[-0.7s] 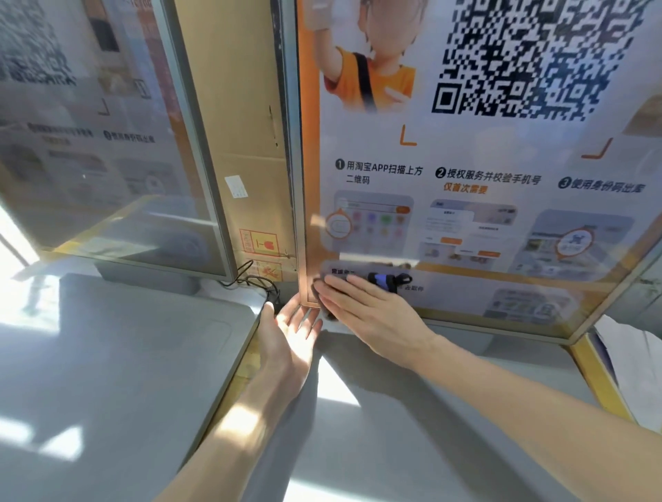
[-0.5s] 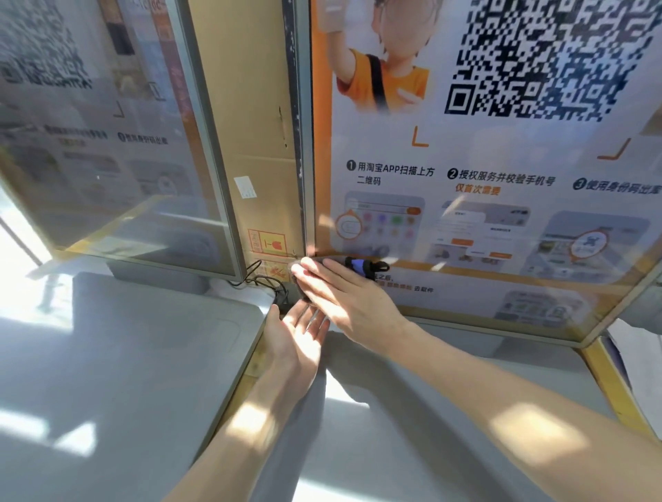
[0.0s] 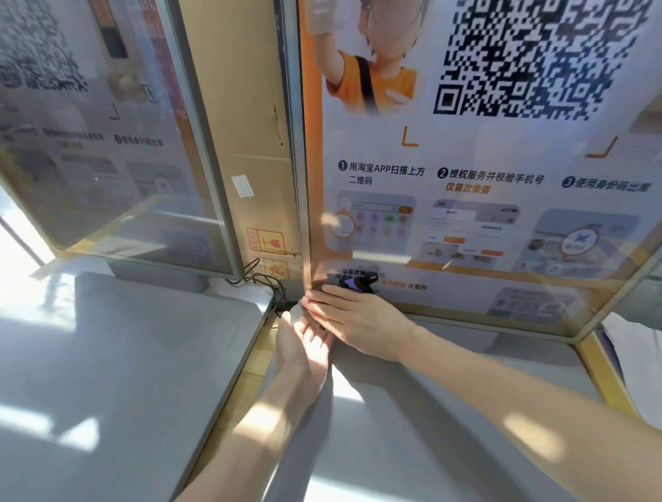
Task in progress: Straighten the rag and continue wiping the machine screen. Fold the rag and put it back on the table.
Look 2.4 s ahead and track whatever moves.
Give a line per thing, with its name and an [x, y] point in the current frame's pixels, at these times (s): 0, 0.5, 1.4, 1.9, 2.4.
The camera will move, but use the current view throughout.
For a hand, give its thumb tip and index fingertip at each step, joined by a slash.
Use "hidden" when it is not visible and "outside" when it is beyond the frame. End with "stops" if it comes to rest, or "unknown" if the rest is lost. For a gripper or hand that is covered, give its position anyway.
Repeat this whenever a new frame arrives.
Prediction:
dark gray rag with blue trim: [341, 287] [418, 322] [620, 360] outside outside
left hand: [291, 310]/[314, 306] [360, 336]/[379, 338] [583, 366]/[580, 383] [631, 387]/[660, 390] outside
right hand: [337, 316]/[310, 303] [428, 351]/[405, 337] outside/[603, 350] outside outside

